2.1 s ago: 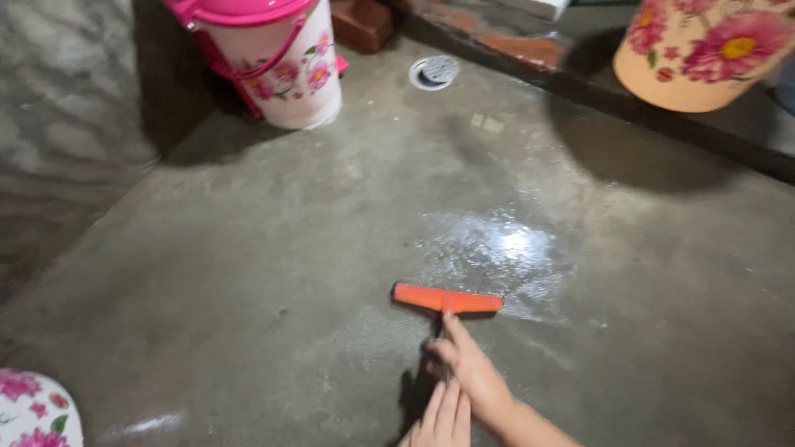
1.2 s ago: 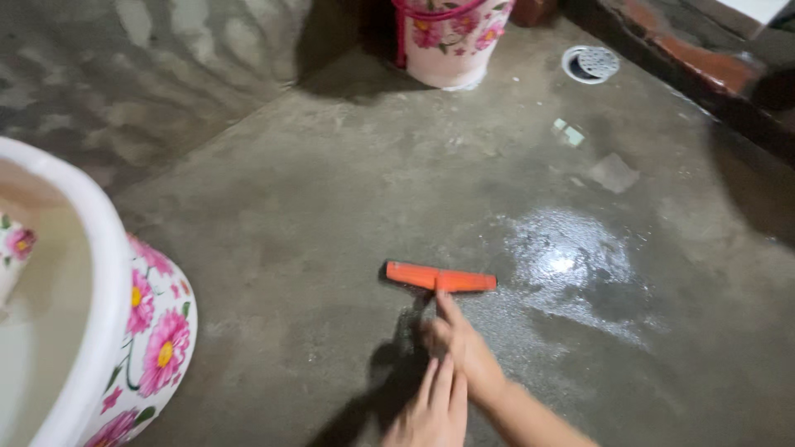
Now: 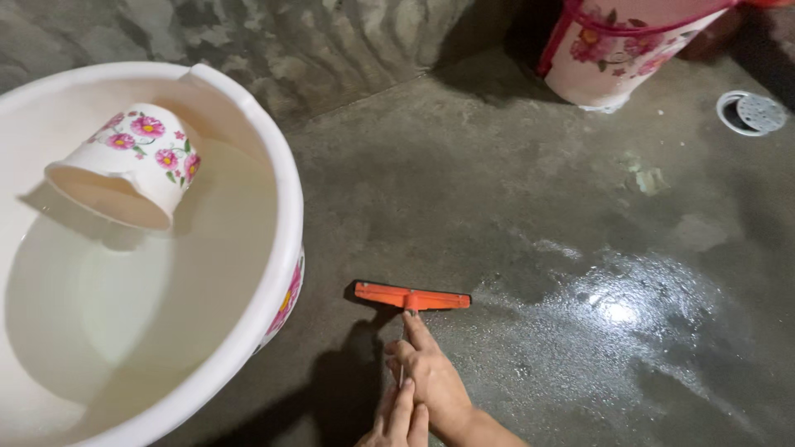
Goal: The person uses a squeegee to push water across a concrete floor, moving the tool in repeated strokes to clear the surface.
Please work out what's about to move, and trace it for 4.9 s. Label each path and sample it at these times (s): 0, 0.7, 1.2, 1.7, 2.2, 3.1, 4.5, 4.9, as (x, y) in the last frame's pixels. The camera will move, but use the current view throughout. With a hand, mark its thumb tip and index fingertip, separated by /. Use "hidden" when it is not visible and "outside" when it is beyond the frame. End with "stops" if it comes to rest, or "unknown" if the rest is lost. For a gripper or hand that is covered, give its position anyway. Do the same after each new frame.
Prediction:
orange squeegee with metal handle: (411, 300) (474, 304) (511, 273) (556, 243) (597, 273) (676, 289) outside outside
left hand: (416, 397)/(426, 348) (482, 418)/(488, 383) (512, 412)/(517, 369) (558, 343)/(571, 311) (558, 390)/(587, 355) (626, 395)/(641, 348) outside outside
right hand: (395, 363)/(392, 349) (468, 366)/(461, 352) (505, 324)/(502, 327) (542, 290)/(534, 277) (567, 322)/(566, 306) (631, 338)/(637, 322) outside outside

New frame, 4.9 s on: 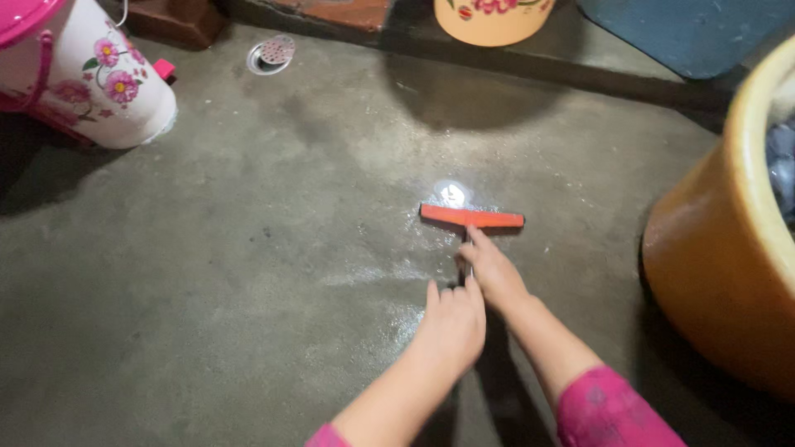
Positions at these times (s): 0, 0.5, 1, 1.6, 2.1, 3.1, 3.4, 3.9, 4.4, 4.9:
orange squeegee with metal handle: (471, 219) (543, 274) (521, 296) (474, 269) (443, 214) (407, 320) (435, 229) (493, 286) (558, 329) (582, 263)
left hand: (470, 310)/(466, 276) (540, 393)/(538, 354) (521, 417)/(520, 369) (470, 393)/(468, 350) (436, 329)/(435, 278) (418, 412)/(412, 385) (440, 342)/(435, 294) (494, 418)/(494, 367) (548, 433)/(551, 412) (551, 375)/(561, 332)
right hand: (466, 267)/(461, 254) (536, 336)/(531, 321) (509, 359)/(506, 343) (464, 332)/(466, 321) (441, 271)/(434, 257) (413, 398)/(418, 383) (433, 285)/(432, 273) (489, 353)/(485, 336) (532, 399)/(540, 383) (553, 309)/(555, 292)

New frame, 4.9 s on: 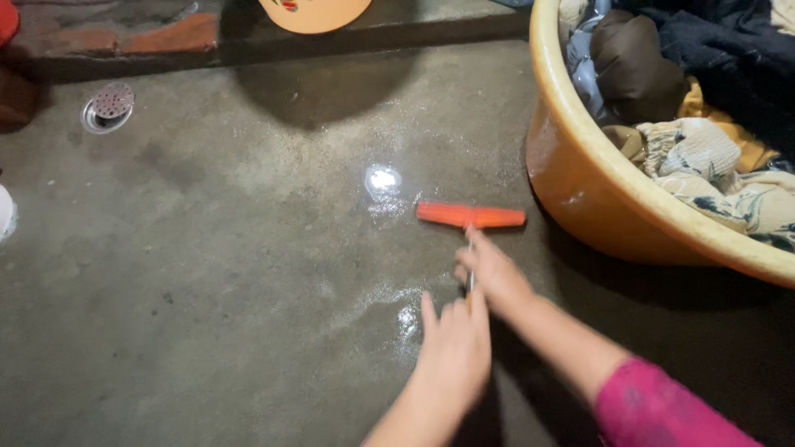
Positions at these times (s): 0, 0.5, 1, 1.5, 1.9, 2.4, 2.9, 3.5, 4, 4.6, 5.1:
orange squeegee with metal handle: (471, 217) (414, 208) (357, 268) (299, 334) (234, 255) (160, 342) outside outside outside outside outside
left hand: (472, 331)/(469, 289) (433, 311)/(425, 271) (401, 404)/(381, 363) (321, 446)/(312, 422) (255, 380)/(239, 325) outside/(194, 427) outside outside outside outside outside
right hand: (462, 268)/(459, 252) (421, 268)/(411, 254) (372, 333)/(368, 312) (312, 407)/(312, 395) (268, 313)/(245, 291) (201, 400)/(188, 388) outside outside outside outside outside

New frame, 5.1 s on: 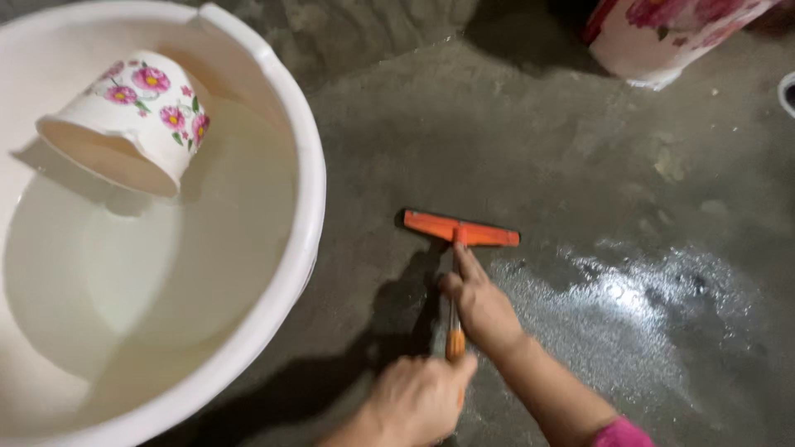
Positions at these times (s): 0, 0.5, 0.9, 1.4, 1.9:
orange squeegee with metal handle: (460, 232) (513, 310) (547, 262) (598, 254) (607, 332)
left hand: (459, 384)/(456, 380) outside/(501, 442) (527, 410)/(528, 399) (576, 371)/(573, 368) outside
right hand: (457, 294)/(450, 288) (507, 367)/(503, 362) (533, 314)/(522, 307) (574, 299)/(561, 289) (573, 386)/(565, 366)

